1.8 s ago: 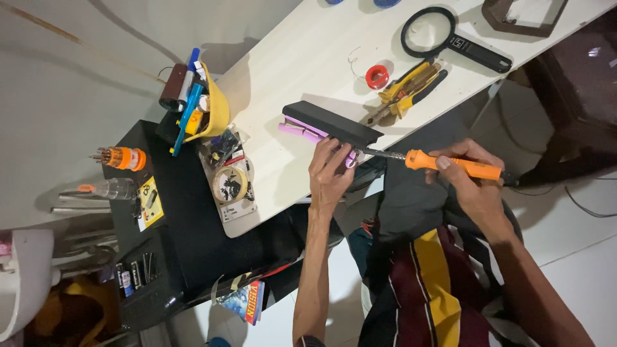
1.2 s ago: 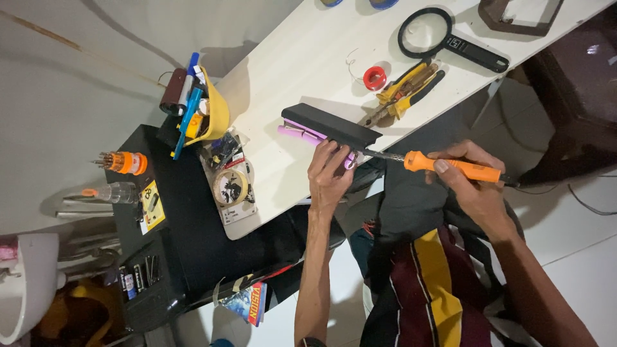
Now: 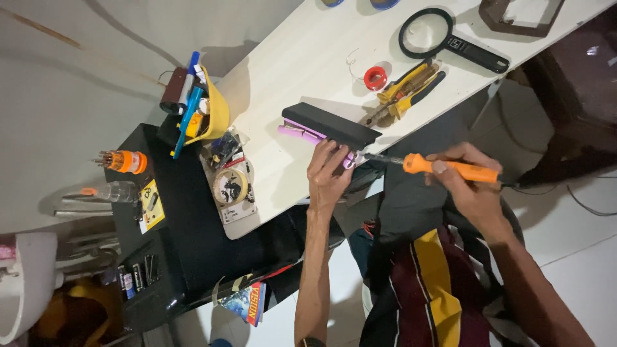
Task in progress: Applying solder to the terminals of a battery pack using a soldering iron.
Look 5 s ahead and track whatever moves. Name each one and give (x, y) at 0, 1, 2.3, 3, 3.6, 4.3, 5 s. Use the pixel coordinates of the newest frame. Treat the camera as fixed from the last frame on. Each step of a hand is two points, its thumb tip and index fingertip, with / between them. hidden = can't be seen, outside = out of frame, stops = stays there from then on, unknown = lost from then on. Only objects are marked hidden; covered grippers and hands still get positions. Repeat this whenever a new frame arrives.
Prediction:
orange soldering iron: (434, 167) (443, 160) (439, 158) (436, 162) (438, 152) (435, 166) (441, 148)
right hand: (425, 161)/(428, 162) (444, 156)/(442, 155) (440, 151)/(439, 157) (425, 156)/(433, 159) (437, 138)/(441, 157) (430, 178)/(429, 162) (440, 133)/(448, 158)

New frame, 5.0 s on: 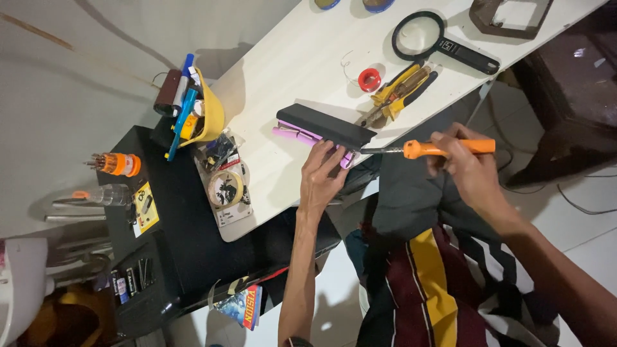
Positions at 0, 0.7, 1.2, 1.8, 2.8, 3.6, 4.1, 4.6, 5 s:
orange soldering iron: (433, 148) (430, 164) (432, 169) (440, 165) (472, 151) (462, 148) (463, 156) (438, 187) (433, 196)
pink-cell battery pack with black casing: (322, 132) (322, 132) (322, 132) (322, 132) (334, 131) stops
left hand: (345, 161)/(343, 144) (345, 161)/(343, 146) (342, 158)/(342, 149) (343, 159)/(342, 150) (366, 153)/(359, 141) (366, 160)/(361, 147) (378, 164)/(367, 144) (367, 168)/(367, 143) (367, 167)/(367, 144)
right hand: (432, 134)/(440, 158) (420, 161)/(428, 158) (433, 168)/(430, 163) (442, 158)/(441, 161) (480, 142)/(479, 146) (467, 141)/(463, 147) (468, 143)/(464, 152) (425, 189)/(429, 184) (421, 199)/(425, 189)

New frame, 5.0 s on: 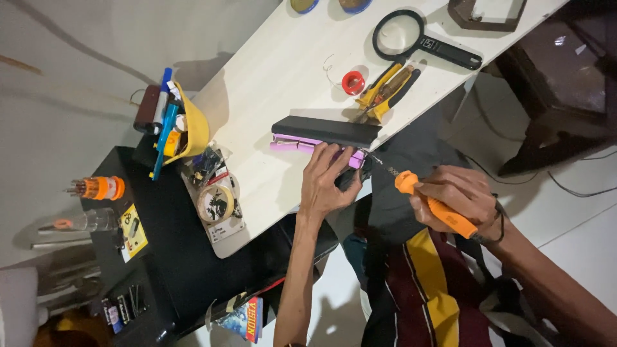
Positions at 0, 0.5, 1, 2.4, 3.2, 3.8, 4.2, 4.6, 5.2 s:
orange soldering iron: (424, 198) (425, 196) (427, 195) (429, 188) (428, 191) (430, 189) (440, 158) (440, 154) (438, 161)
right hand: (412, 202)/(415, 191) (415, 198)/(419, 193) (415, 194)/(422, 191) (411, 180)/(423, 183) (415, 185)/(421, 186) (414, 187)/(422, 183) (432, 142)/(436, 156) (428, 145)/(434, 150) (421, 157)/(426, 154)

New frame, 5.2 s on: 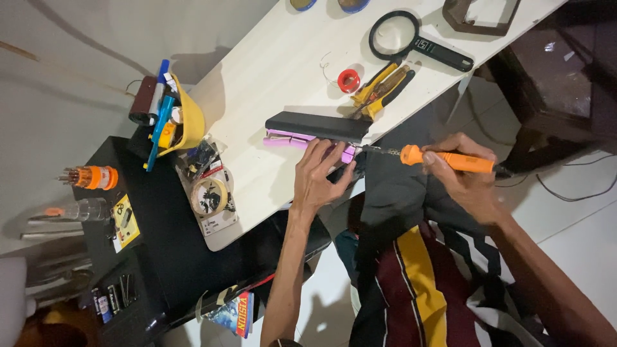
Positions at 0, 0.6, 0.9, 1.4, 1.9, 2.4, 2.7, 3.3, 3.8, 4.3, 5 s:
orange soldering iron: (431, 158) (429, 164) (430, 157) (427, 166) (430, 151) (430, 153) (431, 149) (431, 147) (427, 159) (430, 157) (406, 143)
right hand: (415, 154)/(420, 151) (413, 167)/(422, 154) (416, 150)/(421, 152) (412, 170)/(419, 159) (414, 144)/(427, 151) (413, 148)/(423, 152) (411, 142)/(421, 151) (422, 134)/(429, 149) (416, 156)/(426, 146) (419, 155)/(424, 149) (395, 161)/(401, 133)

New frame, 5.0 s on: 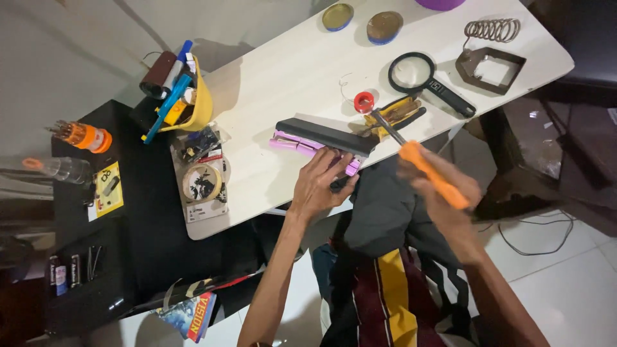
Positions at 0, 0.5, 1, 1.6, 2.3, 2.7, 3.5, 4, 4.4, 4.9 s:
orange soldering iron: (420, 163) (373, 148) (373, 140) (370, 143) (361, 138) (360, 135) (381, 128) (424, 124) (607, 64) (591, 44)
left hand: (355, 177)/(354, 156) (356, 173)/(355, 155) (332, 176)/(321, 156) (337, 187)/(331, 170) (321, 168)/(320, 157) (323, 146)/(323, 149) (343, 150)/(331, 145) (342, 152)/(333, 147) (342, 156)/(333, 143) (343, 156)/(329, 161)
right hand: (408, 177)/(417, 153) (357, 147)/(359, 136) (361, 144)/(361, 139) (356, 146)/(358, 139) (344, 145)/(342, 134) (351, 152)/(345, 142) (362, 137)/(361, 125) (407, 135)/(419, 112) (613, 45)/(611, 63) (587, 26)/(595, 37)

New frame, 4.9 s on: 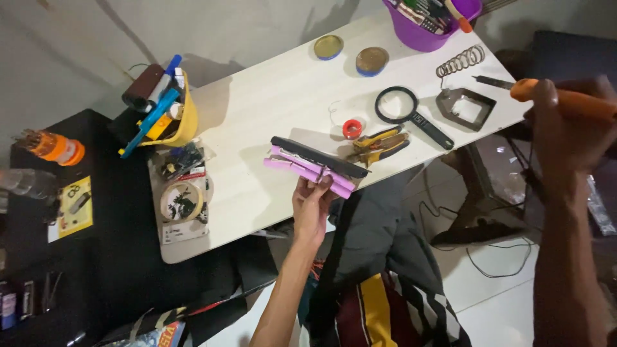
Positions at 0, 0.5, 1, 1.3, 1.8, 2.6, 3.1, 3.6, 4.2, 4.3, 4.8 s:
orange soldering iron: (548, 95) (575, 66) (517, 41) (504, 51) (493, 86) stops
pink-cell battery pack with black casing: (315, 167) (315, 166) (316, 167) (318, 165) (319, 166) (323, 179) (326, 184) stops
left hand: (330, 180)/(316, 184) (331, 180)/(322, 166) (331, 179)/(320, 171) (331, 178)/(320, 175) (330, 177)/(319, 175) (343, 196)/(321, 180) (337, 204)/(320, 190) (333, 196)/(329, 182) (331, 199)/(329, 189) (331, 200)/(327, 191) (337, 200)/(330, 187)
right hand: (545, 81)/(552, 90) (577, 48)/(581, 59) (514, 34)/(520, 31) (499, 40)/(500, 55) (455, 113)/(464, 105) (369, 196)/(369, 182) (369, 193)/(370, 181) (358, 197)/(359, 178) (358, 207)/(360, 188) (359, 209)/(361, 188) (360, 204)/(362, 182)

